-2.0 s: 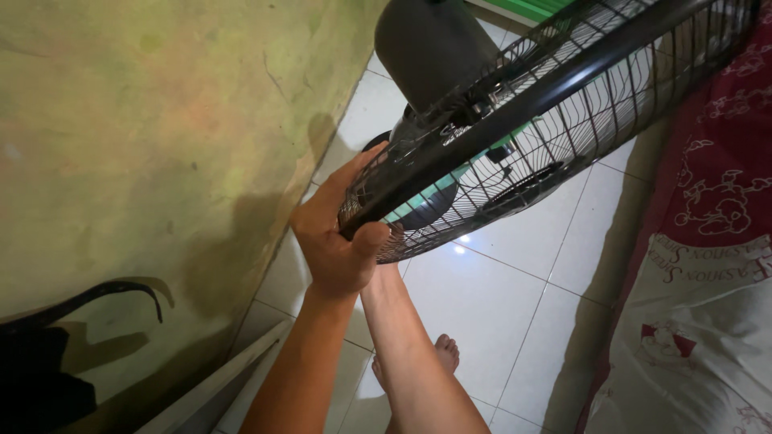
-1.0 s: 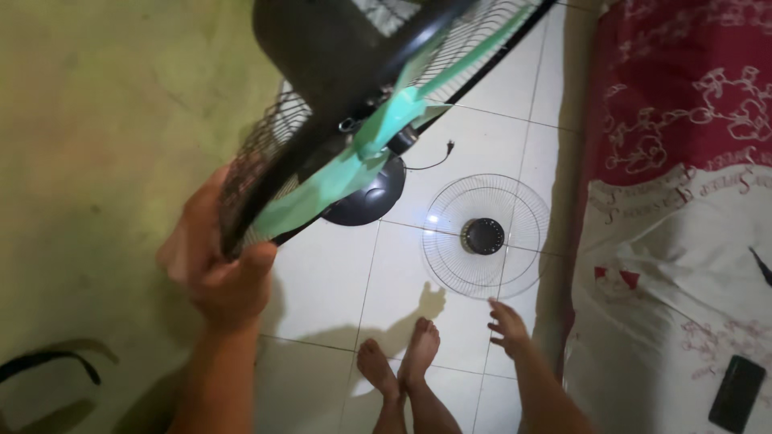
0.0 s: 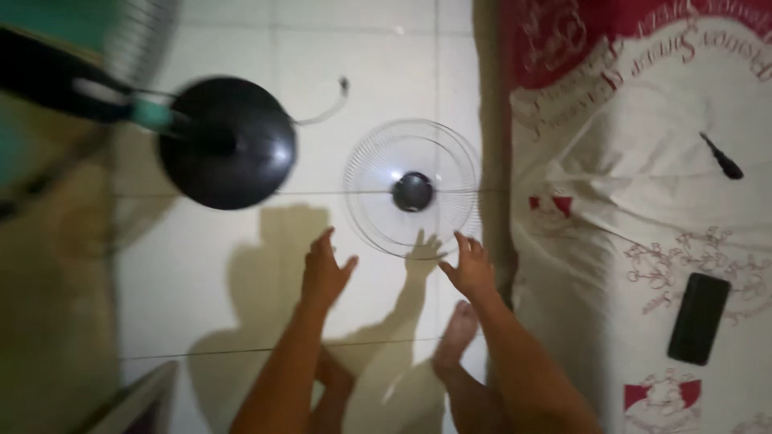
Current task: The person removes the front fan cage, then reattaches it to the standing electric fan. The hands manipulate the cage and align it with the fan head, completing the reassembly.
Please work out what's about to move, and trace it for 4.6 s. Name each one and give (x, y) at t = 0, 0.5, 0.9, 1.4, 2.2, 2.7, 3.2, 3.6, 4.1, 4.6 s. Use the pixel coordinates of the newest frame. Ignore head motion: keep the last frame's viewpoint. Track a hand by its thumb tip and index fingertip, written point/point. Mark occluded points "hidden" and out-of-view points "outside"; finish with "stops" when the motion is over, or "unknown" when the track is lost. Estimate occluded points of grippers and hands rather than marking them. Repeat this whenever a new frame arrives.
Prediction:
black wire front fan cage: (413, 190) (397, 178) (440, 211) (432, 212) (327, 183) (102, 127) (95, 110) (86, 102) (98, 93) (132, 79)
black standing fan with green blades: (84, 94) (84, 94) (84, 94) (84, 94) (84, 94) (84, 94) (84, 94) (84, 94) (84, 94) (170, 15)
left hand: (355, 262)/(329, 231) (334, 234)/(324, 219) (386, 265)/(387, 260) (347, 263)/(343, 252) (116, 281)/(70, 247) outside outside outside outside outside
right hand: (442, 266)/(460, 235) (453, 227)/(468, 204) (429, 312)/(425, 284) (429, 284)/(422, 273) (527, 16)/outside outside outside outside outside outside

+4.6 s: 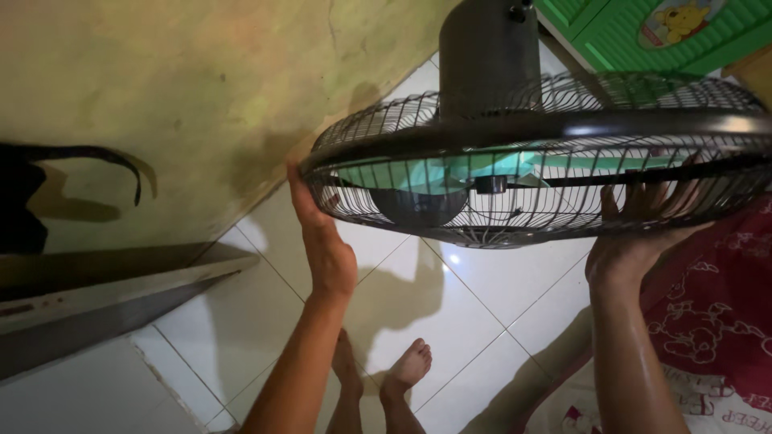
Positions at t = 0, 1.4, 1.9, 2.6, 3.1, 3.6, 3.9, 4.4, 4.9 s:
black wire front fan cage: (492, 229) (449, 205) (444, 202) (462, 147) (477, 137) (509, 135) (534, 143) (556, 150) (561, 153)
black standing fan with green blades: (489, 163) (496, 183) (481, 190) (477, 211) (478, 215) (468, 213) (458, 221) (458, 216) (453, 214)
left hand: (324, 218)/(290, 164) (282, 139)/(308, 102) (276, 146)/(257, 104) (303, 175)/(279, 101) (295, 169)/(322, 106) (286, 169)/(307, 119) (288, 210)/(317, 135) (295, 203)/(324, 143) (290, 189)/(325, 148)
right hand: (709, 229)/(695, 174) (667, 264)/(680, 215) (624, 277)/(641, 246) (610, 266)/(663, 247) (619, 273)/(667, 251) (637, 259)/(677, 223) (641, 248)/(672, 212) (651, 235)/(668, 199) (650, 243)/(680, 198)

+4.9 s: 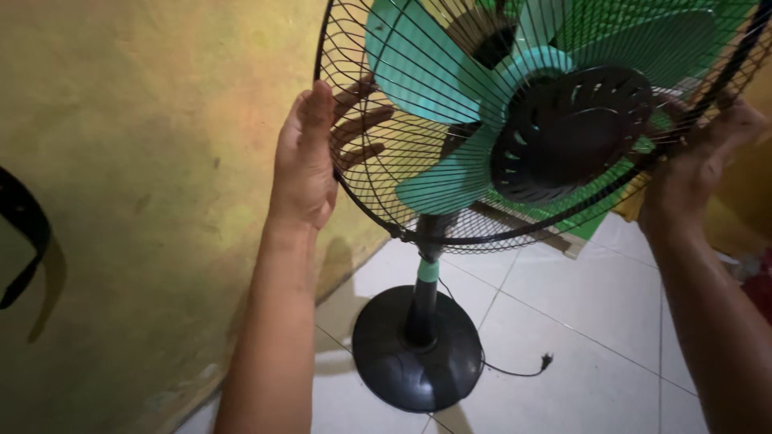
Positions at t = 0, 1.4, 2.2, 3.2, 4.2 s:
black wire front fan cage: (572, 133) (576, 140) (578, 139) (567, 131) (556, 136)
black standing fan with green blades: (536, 87) (541, 90) (546, 84) (550, 78) (544, 83)
left hand: (319, 91)/(349, 92) (406, 130)/(331, 106) (398, 133)/(332, 97) (382, 115)/(330, 101) (380, 117)/(326, 98)
right hand: (736, 130)/(714, 104) (756, 119)/(731, 100) outside/(753, 95) outside/(764, 93) outside

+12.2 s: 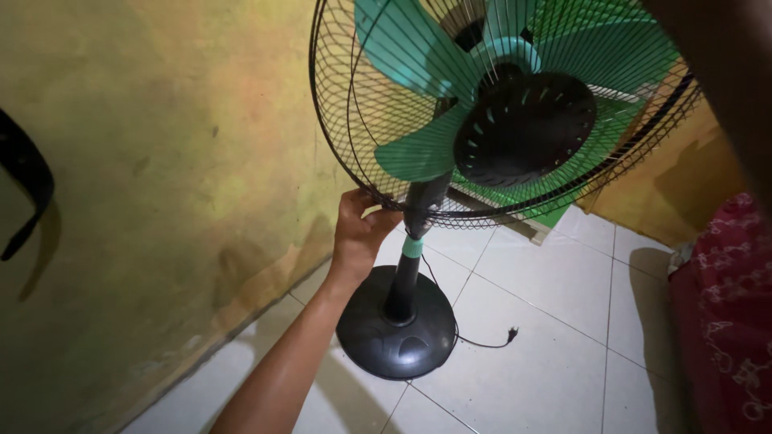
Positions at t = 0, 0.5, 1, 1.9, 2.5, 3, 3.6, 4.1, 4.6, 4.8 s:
black wire front fan cage: (525, 129) (515, 125) (518, 123) (470, 160) (489, 134) (525, 151) (541, 141) (529, 148) (527, 136) (537, 121)
black standing fan with green blades: (502, 69) (499, 71) (501, 67) (490, 85) (544, 45) (566, 61) (586, 42) (578, 52) (590, 31) (607, 10)
left hand: (396, 216)/(372, 190) (400, 206)/(360, 167) (413, 190)/(363, 153) (360, 167)/(347, 149) (381, 113)/(377, 106) (399, 135)/(374, 88) (354, 17)/(345, 55) outside/(354, 41) outside/(339, 29) outside/(339, 22)

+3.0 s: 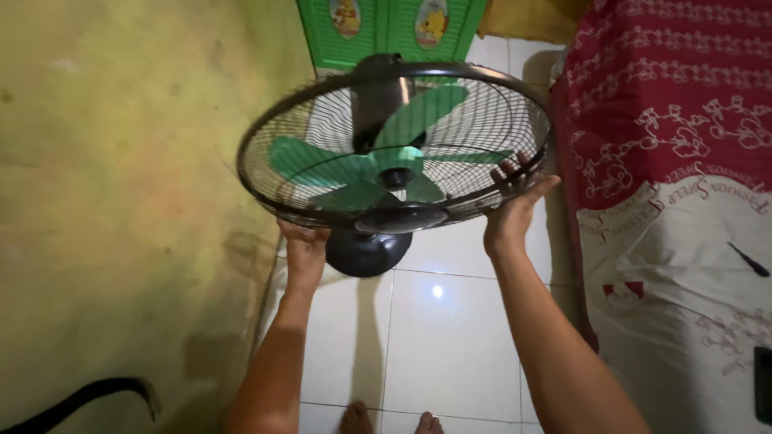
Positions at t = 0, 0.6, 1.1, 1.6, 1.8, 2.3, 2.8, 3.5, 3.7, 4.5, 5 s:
left hand: (328, 224)/(293, 201) (276, 228)/(264, 200) (255, 213)/(265, 193) (248, 220)/(253, 196) (248, 225)/(252, 197) (245, 233)/(256, 194) (241, 223)/(246, 199) (238, 227)/(251, 200) (239, 225)/(254, 200) (294, 227)/(255, 200) (295, 221)/(251, 201)
right hand: (559, 182)/(521, 155) (556, 178)/(518, 153) (542, 177)/(518, 157) (542, 171)/(512, 154) (541, 174)/(518, 157) (542, 170)/(529, 155) (552, 172)/(524, 153) (547, 180)/(532, 150) (515, 199)/(540, 154) (488, 199)/(525, 92) (478, 183)/(517, 98)

